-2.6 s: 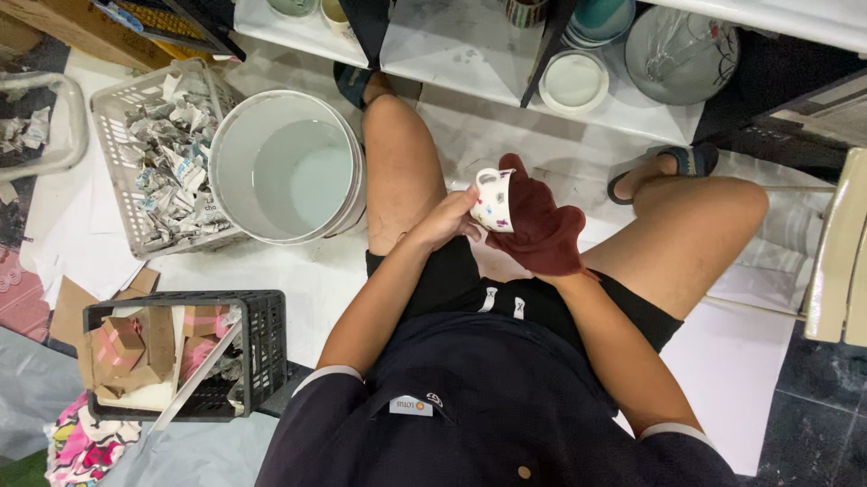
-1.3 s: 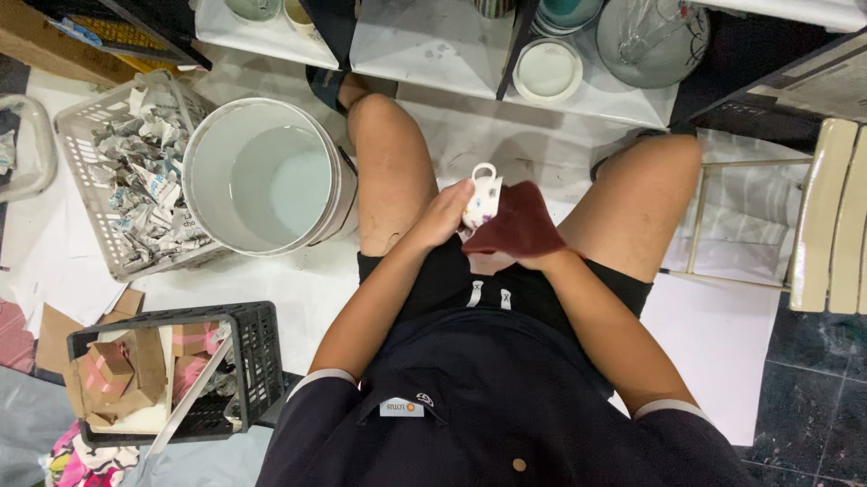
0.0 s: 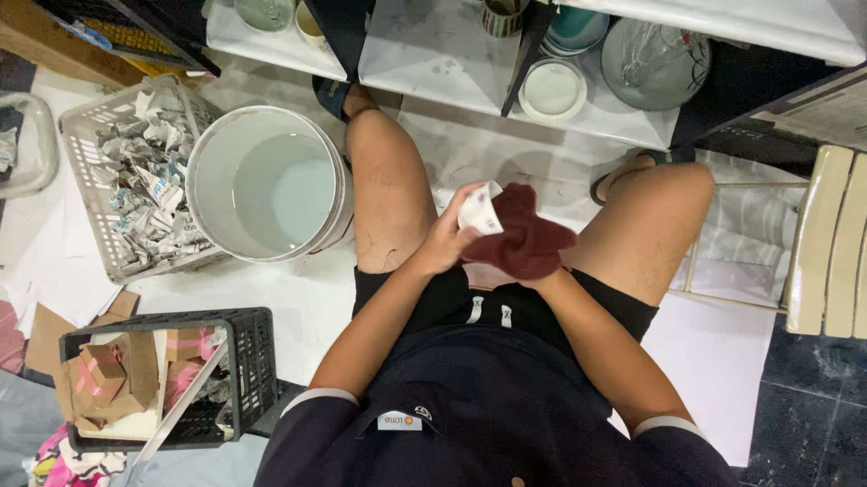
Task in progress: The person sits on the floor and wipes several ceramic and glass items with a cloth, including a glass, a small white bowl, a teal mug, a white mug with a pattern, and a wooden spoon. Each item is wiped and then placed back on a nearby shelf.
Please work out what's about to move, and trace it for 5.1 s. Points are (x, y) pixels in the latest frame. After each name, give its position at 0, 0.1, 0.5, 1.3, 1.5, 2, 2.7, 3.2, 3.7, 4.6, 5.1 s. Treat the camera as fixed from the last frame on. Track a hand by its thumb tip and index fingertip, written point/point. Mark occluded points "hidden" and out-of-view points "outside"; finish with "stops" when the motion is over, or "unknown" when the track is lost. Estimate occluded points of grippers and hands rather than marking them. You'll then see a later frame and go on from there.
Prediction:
white patterned cup: (480, 210) (485, 215) (477, 204) (556, 218) (540, 215) (598, 130) (549, 83) (551, 74) (560, 82) stops
maroon cloth: (523, 237) (538, 232) (554, 217) (584, 223) (589, 205) (619, 188) (628, 189) (624, 186) (598, 183) (518, 148) (534, 161)
striped ceramic mug: (503, 16) (503, 16) (503, 16) hidden hidden hidden hidden hidden hidden (486, 67) (480, 73)
left hand: (477, 225)/(486, 189) (488, 240)/(482, 186) (438, 209)/(476, 194) (554, 254)/(538, 253) (544, 204)/(538, 218) (589, 169)/(574, 167) (561, 113)/(566, 101) (574, 114)/(563, 85) (494, 136)/(518, 115) (485, 91)/(471, 47) (471, 54)/(468, 42)
right hand: (478, 238)/(472, 219) (492, 225)/(489, 217) (504, 241)/(517, 204) (526, 220)/(529, 197) (548, 200)/(548, 175) (640, 151)/(619, 143) (608, 217)/(603, 195) (607, 237)/(611, 215) (578, 239)/(575, 201) (514, 195)/(505, 172) (527, 211)/(520, 188)

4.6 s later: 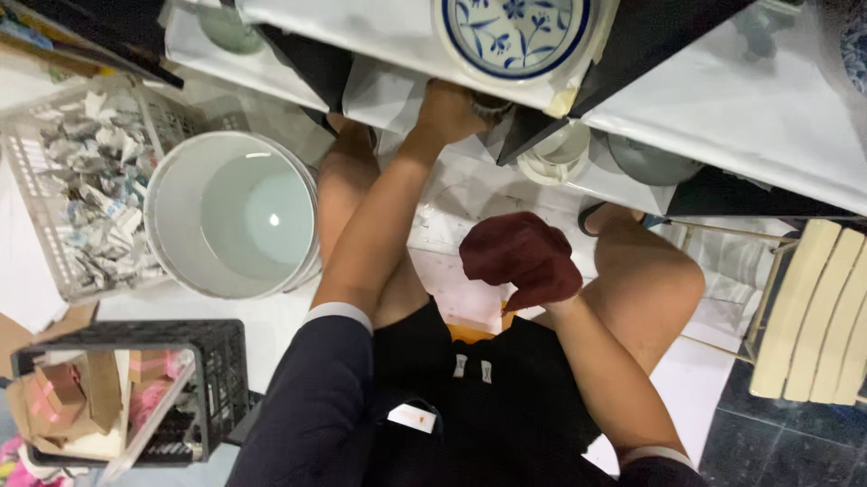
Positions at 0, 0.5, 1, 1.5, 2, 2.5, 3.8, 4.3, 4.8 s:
maroon cloth: (522, 257) (539, 281) (537, 279) (460, 328) (419, 341) (521, 276) (541, 279) (535, 255) (546, 264)
pale wooden spoon: hidden (475, 121) (468, 98) (195, 214) (206, 272) (497, 326) (520, 285) (511, 255) (517, 254)
striped ceramic mug: (490, 107) (485, 135) stops
left hand: (487, 129)/(475, 78) (477, 107)/(475, 91) (451, 73)/(453, 74) (172, 231)/(181, 213) (188, 290)/(186, 274) (476, 384)/(476, 334) outside outside (498, 299)/(499, 293)
right hand: (513, 309)/(505, 281) (526, 334)/(521, 309) (521, 331)/(528, 304) (454, 388)/(443, 366) (404, 374)/(398, 347) (525, 278)/(534, 254) (546, 262)/(538, 260) (540, 252)/(532, 250) (534, 256)/(532, 245)

